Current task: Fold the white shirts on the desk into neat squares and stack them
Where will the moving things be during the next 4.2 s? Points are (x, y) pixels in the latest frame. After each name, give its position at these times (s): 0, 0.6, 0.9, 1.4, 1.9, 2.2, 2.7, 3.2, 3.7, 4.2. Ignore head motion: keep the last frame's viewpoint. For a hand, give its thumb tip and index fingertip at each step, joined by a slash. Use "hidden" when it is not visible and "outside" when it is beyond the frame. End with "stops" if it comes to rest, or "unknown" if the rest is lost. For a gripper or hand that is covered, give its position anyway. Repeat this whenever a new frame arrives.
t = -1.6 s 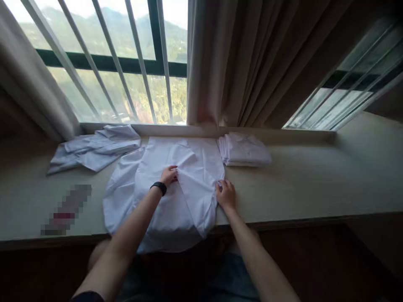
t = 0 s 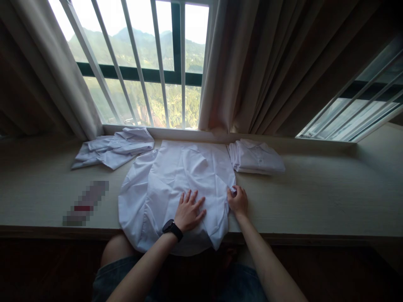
left hand: (206, 209)/(206, 197) (205, 210)/(204, 196) (204, 211)/(204, 194) (203, 210)/(203, 193) (204, 209)/(204, 195) (201, 203)/(201, 193) (191, 173)/(190, 169) (198, 186)/(201, 177) (187, 213)/(192, 201) (122, 216)/(124, 214)
right hand: (229, 189)/(232, 187) (201, 156)/(202, 152) (192, 151)/(192, 149) (196, 150)/(193, 145) (225, 189)/(227, 180) (226, 192)/(228, 186) (226, 192)/(228, 185) (224, 194)/(226, 183) (223, 197)/(223, 190) (217, 208)/(217, 196)

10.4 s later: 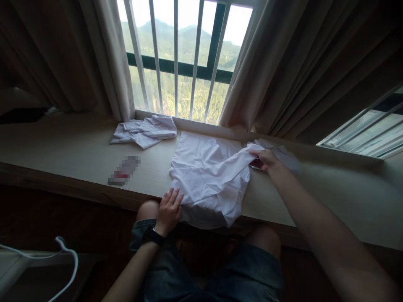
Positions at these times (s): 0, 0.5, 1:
right hand: (247, 152)/(249, 150) (244, 143)/(243, 140) (226, 160)/(226, 157)

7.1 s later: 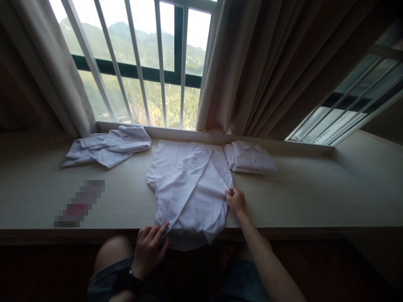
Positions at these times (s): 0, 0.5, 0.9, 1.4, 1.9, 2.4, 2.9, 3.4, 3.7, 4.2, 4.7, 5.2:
left hand: (164, 236)/(170, 223) (167, 228)/(169, 217) (186, 185)/(184, 177) (186, 182)/(185, 177) (193, 146)/(192, 146) (188, 139)/(187, 140) (184, 142)/(183, 137) (179, 146)/(175, 142) (179, 179)/(180, 173) (170, 198)/(172, 185) (170, 199)/(172, 186) (162, 197)/(164, 187)
right hand: (227, 190)/(228, 190) (225, 193)/(227, 188) (224, 192)/(228, 188) (224, 192)/(228, 188) (222, 190)/(228, 186) (224, 187)/(231, 181) (223, 189)/(227, 180) (223, 189)/(227, 181) (223, 187)/(229, 181) (190, 149)/(191, 146) (209, 150)/(210, 145) (212, 156)/(214, 151)

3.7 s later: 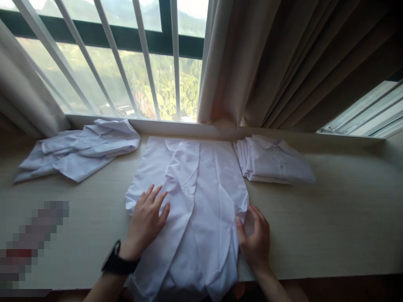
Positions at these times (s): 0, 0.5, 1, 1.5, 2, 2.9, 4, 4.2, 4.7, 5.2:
white long-sleeved shirt: (187, 210) (183, 210) (184, 213) (185, 213) (185, 212) (181, 215) (187, 237) (186, 237) (185, 233) (183, 231)
left hand: (168, 205)/(171, 193) (157, 233)/(160, 212) (156, 236)/(159, 215) (144, 233)/(148, 216) (147, 233)/(149, 218) (154, 233)/(152, 218) outside outside/(120, 284) outside/(132, 269) (126, 249)/(126, 228)
right hand: (238, 218)/(247, 207) (188, 152)/(191, 146) (215, 152)/(216, 144) (218, 161)/(221, 153) (216, 153)/(216, 150) (250, 265)/(259, 249) outside outside (243, 232)/(244, 234) (245, 248)/(245, 250)

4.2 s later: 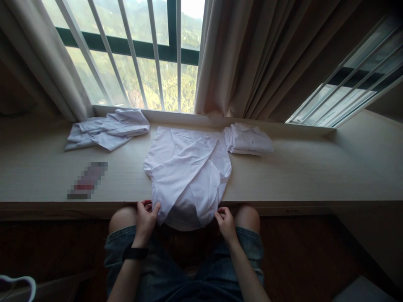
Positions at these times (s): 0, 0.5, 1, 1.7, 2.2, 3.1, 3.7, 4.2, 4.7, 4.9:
white long-sleeved shirt: (188, 174) (187, 174) (186, 174) (182, 172) (181, 173) (170, 172) (168, 176) (169, 176) (168, 174) (168, 172)
left hand: (158, 203)/(150, 199) (155, 198)/(157, 190) (153, 180)/(150, 173) (169, 173)/(160, 166) (189, 183)/(192, 175) (188, 184)/(189, 189) (177, 186)/(177, 189) (179, 184)/(178, 189) stops
right hand: (216, 208)/(218, 210) (223, 175)/(224, 179) (223, 182)/(224, 187) (222, 177)/(222, 174) (223, 162)/(225, 157) (216, 142)/(222, 133) (200, 153)/(201, 150) (212, 142)/(210, 139) (218, 133)/(216, 133) (211, 137)/(209, 133)

